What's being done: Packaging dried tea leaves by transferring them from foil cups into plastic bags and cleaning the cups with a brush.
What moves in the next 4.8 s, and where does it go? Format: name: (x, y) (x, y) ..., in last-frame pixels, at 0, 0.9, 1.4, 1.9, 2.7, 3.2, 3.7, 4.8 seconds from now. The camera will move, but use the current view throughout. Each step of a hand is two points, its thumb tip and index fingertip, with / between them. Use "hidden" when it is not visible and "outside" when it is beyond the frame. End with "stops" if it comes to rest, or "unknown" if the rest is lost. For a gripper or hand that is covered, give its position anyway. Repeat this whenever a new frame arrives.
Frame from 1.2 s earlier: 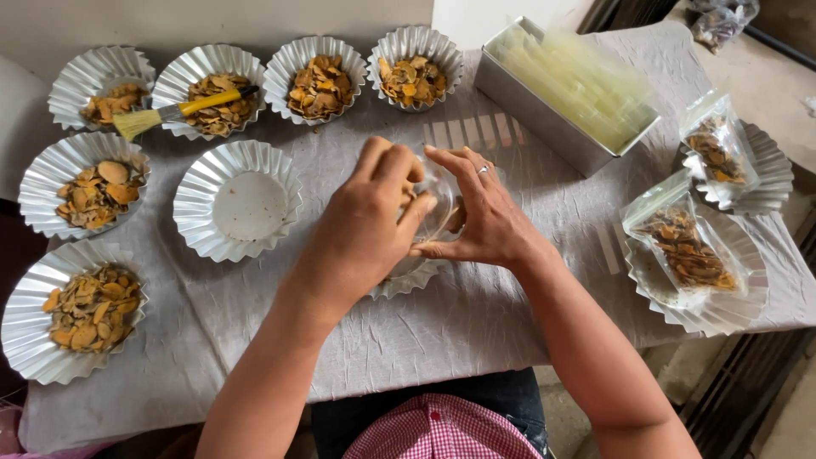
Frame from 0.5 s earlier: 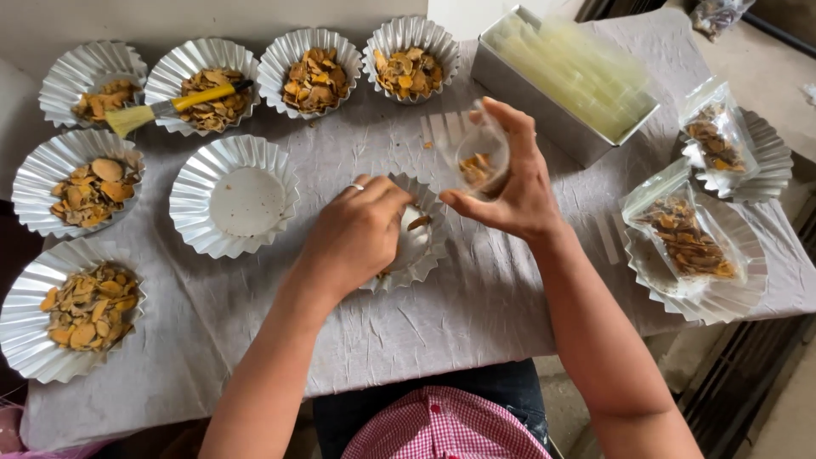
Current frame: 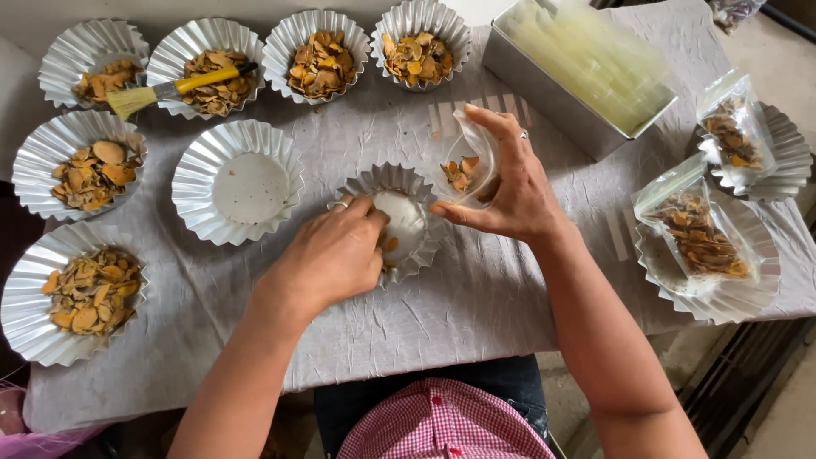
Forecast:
clear plastic zip bag: (464, 166) (454, 188) (443, 190) (447, 180) (440, 182) stops
left hand: (370, 256)/(375, 238) (401, 244)/(408, 240) (403, 201)/(407, 192) (376, 229)/(384, 218) (404, 242)/(401, 227) (382, 243)/(388, 232) (371, 256)/(380, 242) (375, 276)/(373, 245)
right hand: (434, 213)/(471, 111) (436, 241)/(450, 136) (422, 244)/(437, 138) (428, 238)/(450, 135) (421, 239)/(437, 133) (421, 244)/(435, 139) stops

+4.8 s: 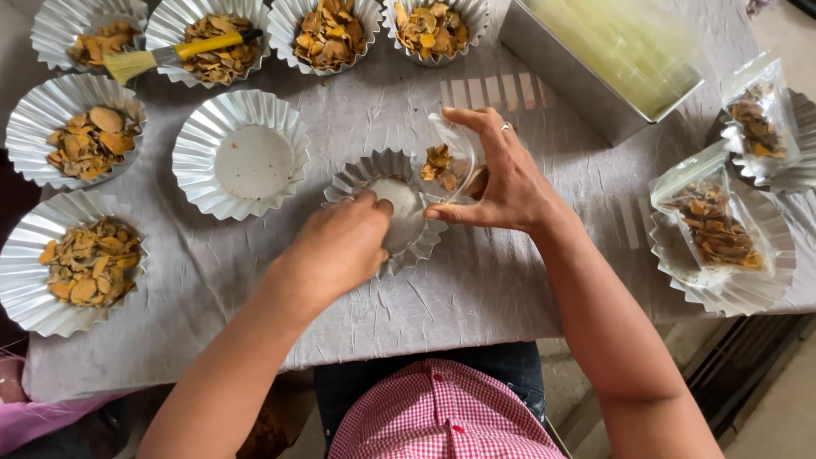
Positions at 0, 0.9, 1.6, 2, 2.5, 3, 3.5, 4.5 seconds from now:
clear plastic zip bag: (447, 163) (459, 168) (457, 165) (455, 166) (454, 172) (467, 170) (490, 188) (491, 190)
fluted foil cup: (385, 210) (385, 210) (387, 223) (392, 228) (407, 221) stops
left hand: (381, 256)/(379, 224) (446, 163)/(455, 149) (350, 220)/(345, 203) (364, 213)/(363, 202) (428, 158)/(418, 158) (454, 193)/(458, 158) (470, 210)/(474, 202) (468, 180)/(472, 153)
right hand: (429, 219)/(446, 111) (436, 222)/(456, 112) (431, 224)/(453, 111) (432, 224)/(455, 112) (428, 229)/(447, 114) (480, 190)/(473, 92) (510, 140)/(495, 142) (494, 160)/(495, 172)

